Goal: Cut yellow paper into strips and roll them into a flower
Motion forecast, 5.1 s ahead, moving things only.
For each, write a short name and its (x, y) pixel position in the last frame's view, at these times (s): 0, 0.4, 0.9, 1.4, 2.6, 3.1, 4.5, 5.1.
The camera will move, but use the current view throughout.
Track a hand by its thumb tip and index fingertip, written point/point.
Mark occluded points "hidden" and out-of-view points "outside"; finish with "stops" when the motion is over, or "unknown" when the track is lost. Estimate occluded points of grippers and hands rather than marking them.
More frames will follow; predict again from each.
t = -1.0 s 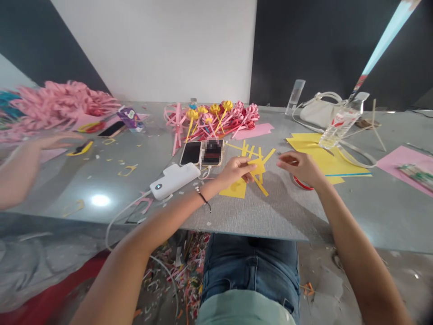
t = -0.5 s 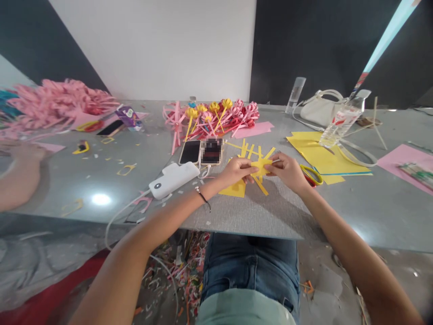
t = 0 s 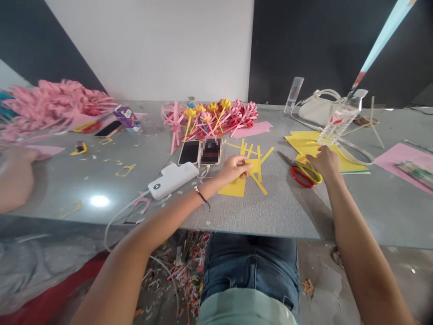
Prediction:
red and yellow scissors: (299, 170) (297, 171) (268, 155) hidden (238, 167) (234, 166) (227, 167) (226, 168)
small yellow paper piece: (254, 166) (248, 159) (242, 148) (239, 146) (242, 148) (240, 147) (235, 141) (233, 140)
left hand: (253, 167)/(251, 165) (250, 161)/(247, 159) (246, 151)/(242, 150) (243, 148)/(239, 155) (246, 150)/(239, 158) (243, 148)/(239, 156) (237, 142)/(232, 150) (235, 141)/(229, 149)
right hand: (307, 153)/(314, 151) (296, 179)/(309, 179) (270, 160)/(274, 162) unknown

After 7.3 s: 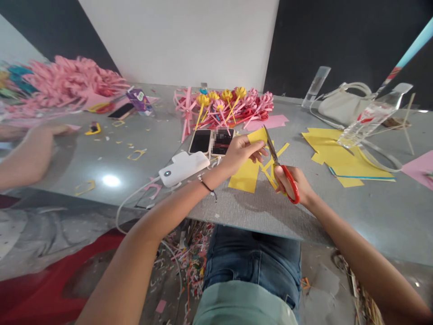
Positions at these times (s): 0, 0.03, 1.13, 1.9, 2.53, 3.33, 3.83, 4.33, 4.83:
small yellow paper piece: (258, 137) (258, 137) (256, 133) (256, 132) (254, 129) (252, 126) (251, 131) (259, 140) (259, 140)
left hand: (267, 141)/(264, 149) (267, 141)/(264, 149) (260, 138)/(258, 145) (260, 137)/(256, 145) (257, 134)/(253, 144) (252, 129)/(246, 140) (261, 135)/(257, 141) (268, 147)/(263, 152) (268, 147)/(262, 154)

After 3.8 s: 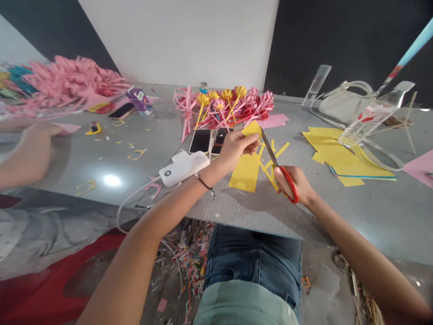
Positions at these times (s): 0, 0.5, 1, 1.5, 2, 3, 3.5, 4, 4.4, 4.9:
small yellow paper piece: (252, 130) (260, 140) (260, 139) (260, 137) (260, 135) (258, 132) (258, 131) stops
left hand: (261, 134)/(258, 141) (268, 147)/(264, 152) (268, 146)/(262, 153) (266, 144)/(259, 152) (263, 141)/(258, 150) (259, 138)/(254, 146) (257, 136)/(252, 144) (254, 135)/(250, 142) (251, 127)/(249, 133) (259, 134)/(255, 141)

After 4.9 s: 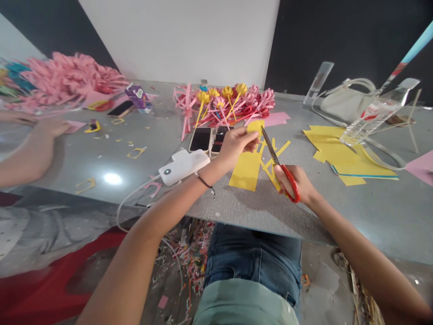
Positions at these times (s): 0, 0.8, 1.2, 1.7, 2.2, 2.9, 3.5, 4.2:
red and yellow scissors: (279, 164) (281, 162) (282, 162) (283, 162) (283, 162) (283, 162) (284, 163) (290, 159)
left hand: (260, 132)/(256, 139) (266, 139)/(260, 148) (266, 139)/(260, 148) (263, 137)/(257, 145) (262, 137)/(256, 145) (260, 135)/(255, 143) (257, 135)/(254, 142) (252, 132)/(249, 140)
right hand: (272, 169)/(285, 185) (276, 164)/(286, 183) (276, 164)/(287, 183) (276, 163)/(288, 182) (276, 163)/(287, 184) (277, 163)/(289, 184) (277, 164)/(290, 184) (279, 162)/(300, 175)

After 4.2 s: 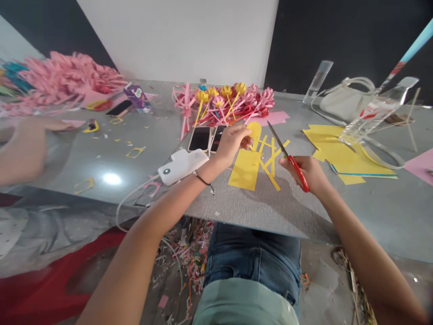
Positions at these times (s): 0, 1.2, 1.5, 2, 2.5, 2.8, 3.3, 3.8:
red and yellow scissors: (289, 158) (298, 173) (300, 178) stops
small yellow paper piece: (254, 131) (270, 154) (277, 161) (278, 162) (281, 159) (280, 160) stops
left hand: (251, 131)/(248, 139) (269, 154)/(263, 160) (275, 163)/(271, 168) (278, 165)/(275, 169) (275, 164)/(276, 164) (278, 165)/(277, 167) stops

